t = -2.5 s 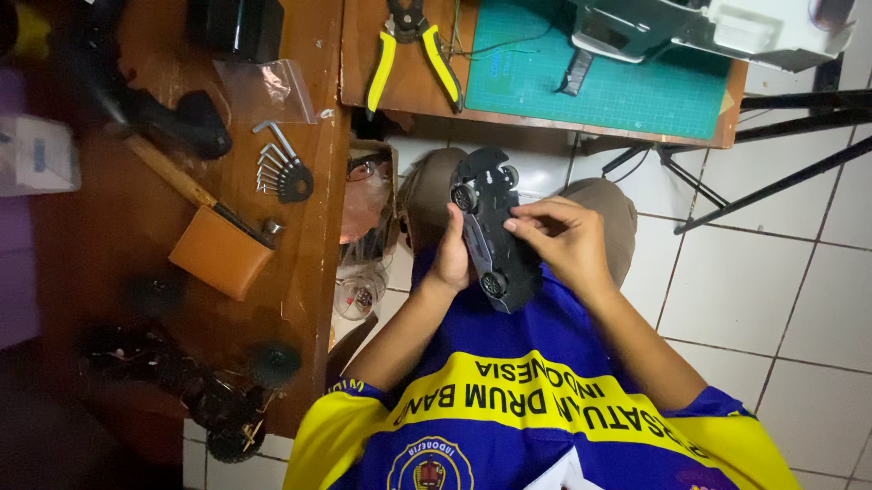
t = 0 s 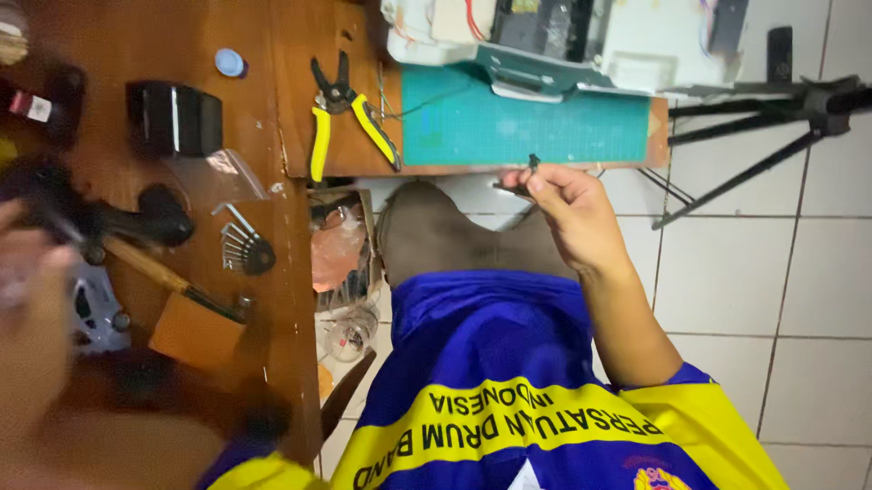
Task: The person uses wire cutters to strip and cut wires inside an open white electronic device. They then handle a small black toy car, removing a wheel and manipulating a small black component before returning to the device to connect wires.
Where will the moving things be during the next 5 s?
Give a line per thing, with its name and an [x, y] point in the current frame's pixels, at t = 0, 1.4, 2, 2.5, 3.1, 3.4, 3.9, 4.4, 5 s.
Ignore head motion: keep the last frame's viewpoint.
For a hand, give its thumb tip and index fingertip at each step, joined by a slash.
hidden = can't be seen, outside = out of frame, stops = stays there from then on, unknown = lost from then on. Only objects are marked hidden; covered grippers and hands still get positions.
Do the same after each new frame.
small black connector component: [525, 177] [515, 232] [505, 219] [505, 221] [513, 210] [518, 214] [516, 216] [525, 216] [544, 212]
thin black wire with plug: [436, 99] [436, 99] [436, 99] [436, 99] [436, 99] [436, 99] [436, 99] [450, 109] [464, 119]
left hand: [115, 245]/[78, 205] [503, 237]/[504, 227] [496, 228]/[496, 219] [493, 215]/[488, 205] [503, 199]/[499, 194] [508, 201]/[506, 196] [494, 188]/[496, 179] [478, 130]/[474, 113] [451, 172]/[440, 148]
right hand: [532, 179]/[519, 180] [525, 236]/[530, 225] [507, 218]/[518, 208] [513, 218]/[514, 213] [524, 212]/[521, 203] [531, 211]/[529, 203] [534, 210]/[530, 203] [543, 208]/[541, 201] [562, 201]/[560, 193]

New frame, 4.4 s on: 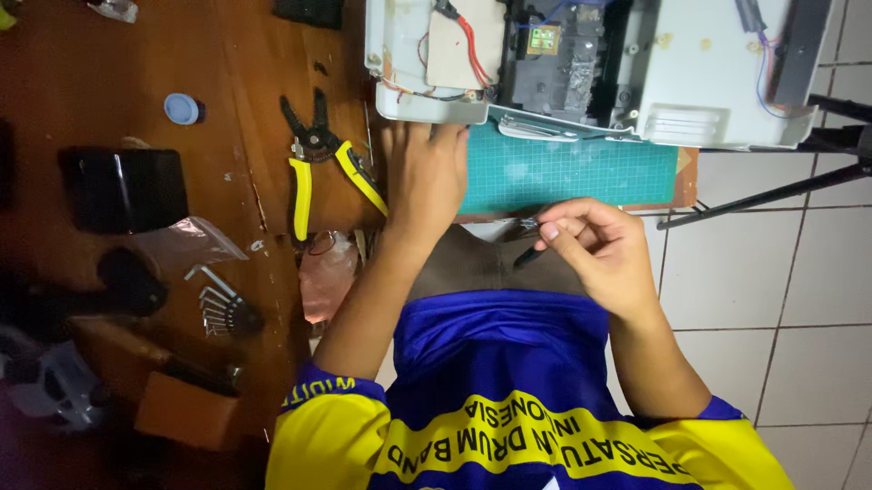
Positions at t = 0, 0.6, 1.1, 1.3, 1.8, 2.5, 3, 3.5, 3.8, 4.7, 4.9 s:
small black connector component: [529, 242] [550, 230] [552, 234] [545, 241] [545, 247] [532, 242] [532, 247] [524, 246] stops
thin black wire with plug: [414, 158] [443, 168] [471, 154] [481, 204] [498, 230] [496, 219] [496, 222] [488, 231] [478, 238] [486, 238] [487, 240]
left hand: [466, 138]/[460, 117] [437, 198]/[421, 170] [477, 163]/[474, 154] [479, 209]/[480, 200] [493, 243]/[497, 236] [493, 249]/[497, 239] [497, 247]/[495, 237] [498, 248]/[496, 233] [500, 251]/[499, 237] stops
right hand: [549, 231]/[547, 221] [572, 216]/[569, 205] [574, 219]/[573, 208] [568, 226]/[566, 215] [561, 234]/[558, 222] [546, 240]/[545, 227] [548, 236]/[541, 226] [537, 250]/[535, 229] [536, 252]/[536, 232] [538, 255]/[533, 233] [540, 248]/[532, 223]

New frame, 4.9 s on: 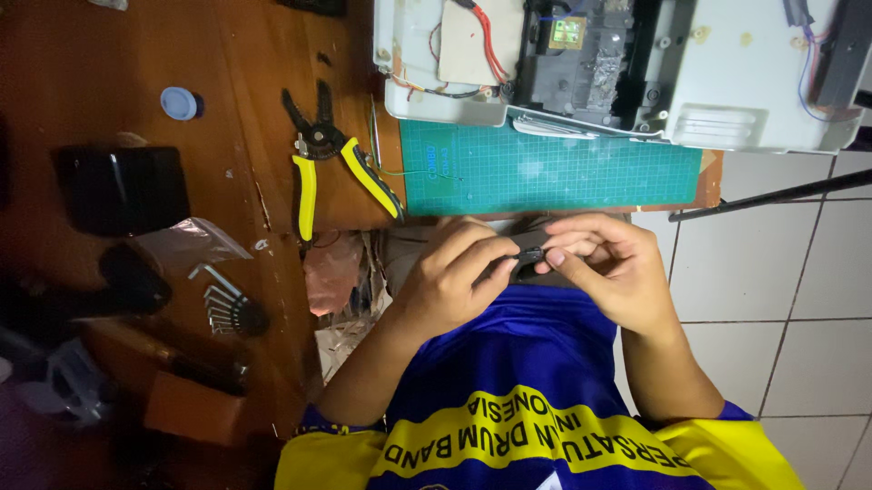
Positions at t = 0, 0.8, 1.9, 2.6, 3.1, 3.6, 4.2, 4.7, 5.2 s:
small black connector component: [534, 257] [531, 259] [531, 256] [532, 250] [520, 271] [508, 293] [508, 289] [524, 284] [566, 261]
thin black wire with plug: [514, 256] [452, 243] [412, 238] [421, 228] [435, 234] [431, 230] [431, 229] [425, 220] [427, 213]
left hand: [511, 262]/[510, 247] [452, 256]/[469, 251] [421, 249]/[426, 241] [386, 231]/[379, 228] [406, 219]/[390, 226] [409, 214]/[395, 219] [407, 215]/[395, 215] [401, 209]/[394, 213] [365, 213]/[366, 209]
right hand: [556, 255]/[548, 229] [545, 267]/[541, 247] [538, 263]/[537, 244] [541, 254]/[537, 235] [527, 264]/[516, 256] [512, 278]/[500, 276] [513, 275]/[502, 272] [533, 269]/[523, 263] [579, 251]/[569, 238]

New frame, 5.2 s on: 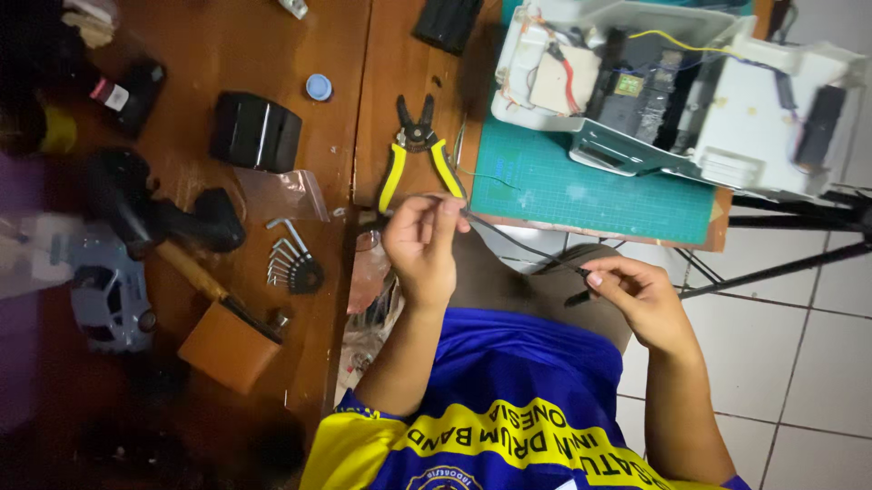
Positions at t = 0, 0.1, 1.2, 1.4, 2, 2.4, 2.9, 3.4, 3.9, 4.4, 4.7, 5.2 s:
yellow-handled wire stripper: [417, 146] [417, 146] [417, 146] [417, 146] [417, 146] [417, 146] [417, 146] [417, 146] [424, 160] [505, 121] [502, 122] [500, 133]
small black connector component: [580, 289] [583, 276] [582, 190] [582, 182] [581, 195] [597, 192] [603, 154] hidden hidden hidden hidden hidden
thin black wire with plug: [484, 223] [473, 223] [486, 137] [491, 135] [500, 133] [507, 138] [527, 96] [554, 63] [544, 55] [558, 45] [584, 40] [584, 41]
left hand: [450, 205]/[449, 204] [429, 205]/[428, 201] [414, 109]/[410, 114] [423, 104]/[421, 108] [426, 80]/[424, 87] [448, 92]/[445, 97] [484, 72]/[477, 77] [514, 130]/[454, 89] [458, 207]/[388, 163] [496, 169]/[451, 89] [493, 166]/[452, 86] [491, 179]/[453, 99]
right hand: [593, 280]/[584, 270] [599, 269]/[592, 257] [583, 183]/[591, 172] [587, 178]/[589, 157] [609, 186]/[602, 184] [606, 185]/[607, 185] [651, 188]/[626, 167] [574, 68]/[573, 60] [560, 61]/[550, 57] [571, 53]/[564, 30] stops

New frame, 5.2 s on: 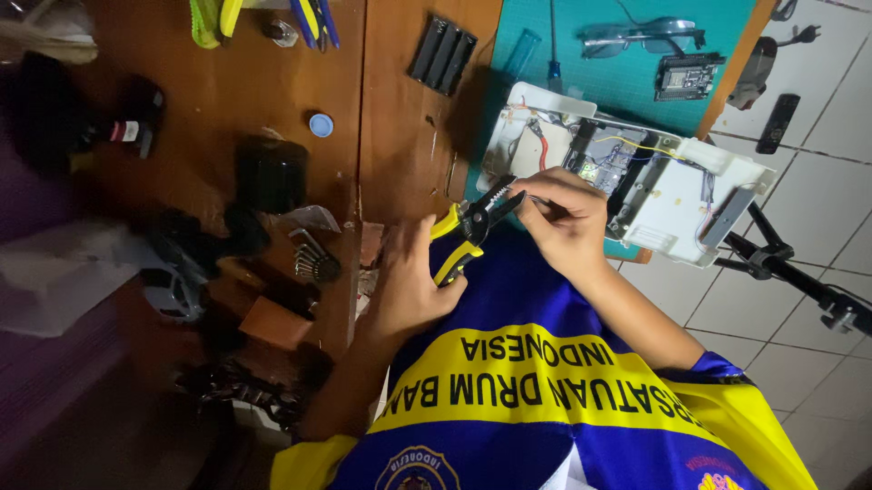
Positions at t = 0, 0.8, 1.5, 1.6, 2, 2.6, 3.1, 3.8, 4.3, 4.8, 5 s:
yellow-handled wire stripper: [469, 226] [469, 227] [467, 228] [466, 228] [467, 222] [439, 211] [453, 214] [467, 220] stops
thin black wire with plug: [529, 197] [521, 200] [521, 194] [520, 195] [515, 194] [508, 176] [513, 175] [504, 183] [508, 186] [508, 190] [509, 194]
left hand: [458, 274]/[434, 214] [456, 272]/[439, 219] [454, 270]/[438, 223] [453, 269]/[437, 222] [455, 266]/[440, 225] [451, 262]/[430, 213] [453, 260]/[408, 203] [465, 271]/[439, 211] [464, 269]/[441, 217] [460, 266]/[447, 227] [462, 266]/[446, 226]
right hand: [518, 198]/[514, 187] [518, 201]/[518, 192] [522, 200]/[521, 205] [520, 199]/[524, 209] [521, 193]/[519, 204] [519, 181]/[514, 190] [529, 177]/[517, 182] [514, 189]/[501, 192] [514, 192]/[505, 194] [514, 195]/[508, 196] [522, 184]/[511, 190]

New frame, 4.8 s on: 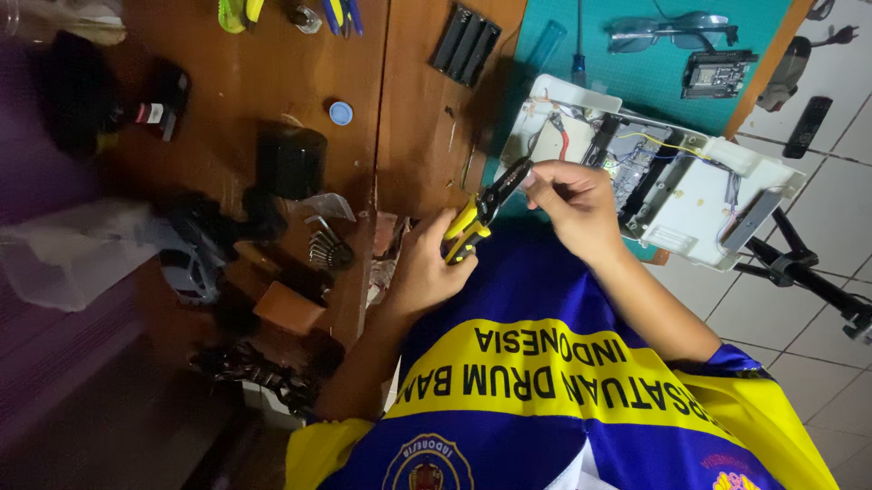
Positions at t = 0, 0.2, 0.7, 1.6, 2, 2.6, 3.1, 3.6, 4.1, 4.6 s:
yellow-handled wire stripper: [481, 212] [483, 212] [482, 213] [430, 179] [420, 170] [409, 158] [428, 156] stops
thin black wire with plug: [525, 177] [525, 181] [525, 177] [522, 171] [522, 166] [531, 166] [587, 194] [599, 201] [597, 221] [609, 203]
left hand: [472, 253]/[460, 212] [473, 252]/[459, 211] [474, 251]/[469, 219] [443, 223]/[436, 202] [442, 217]/[407, 173] [441, 181]/[375, 158] [586, 219]/[584, 166] [604, 194]/[603, 187] [584, 226]/[583, 219] [588, 233]/[586, 227]
right hand: [531, 182]/[524, 183] [540, 171]/[527, 177] [530, 175]/[526, 182] [540, 162]/[537, 169] [543, 155]/[529, 161] [545, 163]/[537, 171] [594, 203]/[592, 197] [595, 205]/[598, 197] [602, 212]/[619, 233] [606, 204]/[628, 220]

